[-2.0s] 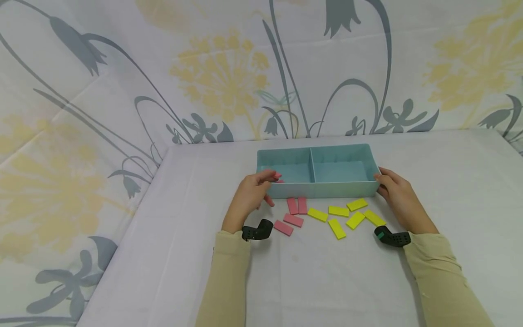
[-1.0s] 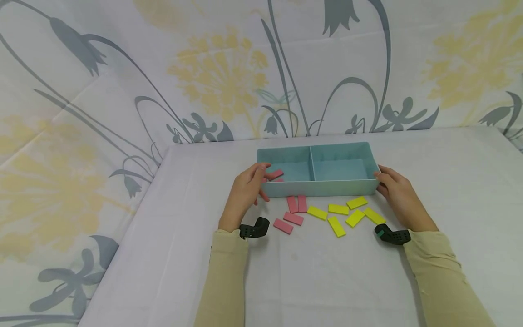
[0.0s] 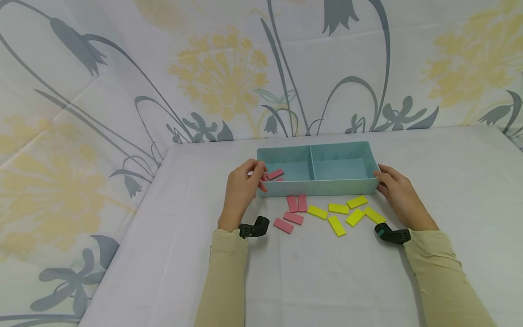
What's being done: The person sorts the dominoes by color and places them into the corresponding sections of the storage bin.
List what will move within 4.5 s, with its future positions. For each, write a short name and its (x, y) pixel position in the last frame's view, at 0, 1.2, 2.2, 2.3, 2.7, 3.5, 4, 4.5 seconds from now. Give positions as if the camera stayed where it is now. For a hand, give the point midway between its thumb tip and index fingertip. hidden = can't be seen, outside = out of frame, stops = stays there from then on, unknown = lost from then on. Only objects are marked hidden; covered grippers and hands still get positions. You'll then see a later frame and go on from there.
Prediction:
left hand: (268, 167) (290, 186) (296, 200) (296, 200) (295, 203) (292, 203) (292, 204) (288, 209)

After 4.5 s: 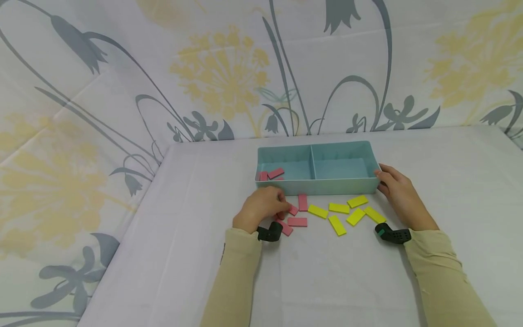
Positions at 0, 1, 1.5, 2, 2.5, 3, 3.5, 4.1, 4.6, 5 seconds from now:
pink domino: (292, 210) (292, 211) (289, 212) (286, 211) (288, 209) (288, 207) (290, 201) (290, 199) (287, 194) (286, 193)
left hand: (289, 208) (295, 207) (291, 209) (290, 206) (292, 204) (294, 202) (298, 195) (298, 193) (294, 189) (292, 187)

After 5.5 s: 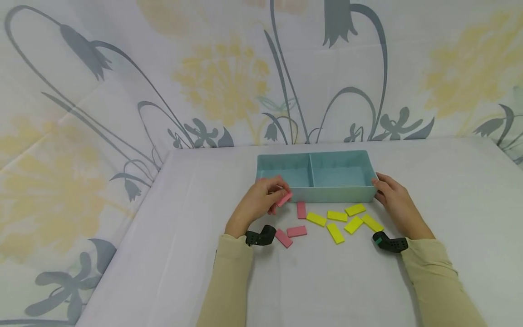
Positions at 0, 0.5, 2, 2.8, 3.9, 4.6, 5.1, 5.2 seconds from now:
pink domino: (284, 199) (286, 196) (287, 185) (281, 174) (287, 181) (294, 175) stops
left hand: (290, 193) (292, 197) (291, 189) (284, 179) (292, 185) stops

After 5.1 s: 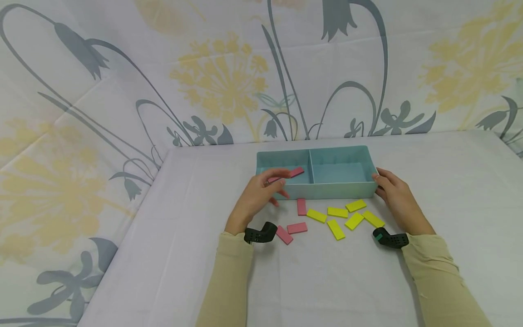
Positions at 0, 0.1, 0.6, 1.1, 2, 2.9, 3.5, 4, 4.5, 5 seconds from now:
pink domino: (302, 206) (302, 206) (302, 206) (302, 206) (301, 207) (297, 212) (296, 213) (298, 211) (297, 212) (294, 214)
left hand: (289, 178) (290, 178) (294, 188) (296, 203) (303, 208) (303, 213) (299, 215) (300, 213) (298, 215) (297, 209)

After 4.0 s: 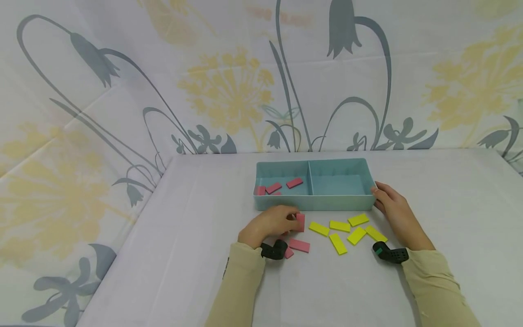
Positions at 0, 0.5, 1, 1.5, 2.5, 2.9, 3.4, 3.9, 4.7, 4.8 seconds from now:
pink domino: (300, 223) (299, 224) (296, 225) (295, 220) (295, 213) (295, 211) (297, 202) (293, 191) (293, 184) (292, 185)
left hand: (302, 224) (300, 226) (299, 220) (296, 215) (296, 209) (297, 205) (297, 198) (289, 187) stops

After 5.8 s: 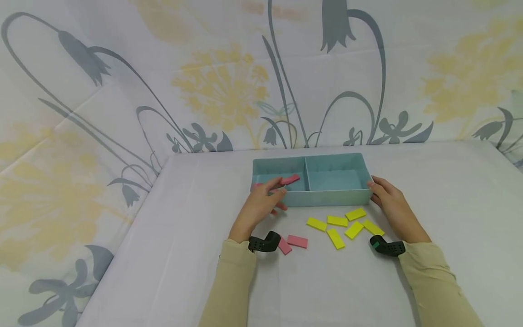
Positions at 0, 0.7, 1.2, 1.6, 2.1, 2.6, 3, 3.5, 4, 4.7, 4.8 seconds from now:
pink domino: (297, 242) (297, 242) (297, 242) (297, 242) (297, 242) (297, 242) (297, 242) (298, 240) (299, 239) (300, 233) (299, 229)
left hand: (287, 183) (285, 183) (277, 176) (282, 181) (291, 196) (304, 218) (307, 230) (307, 237) (306, 232) (303, 232) (302, 230)

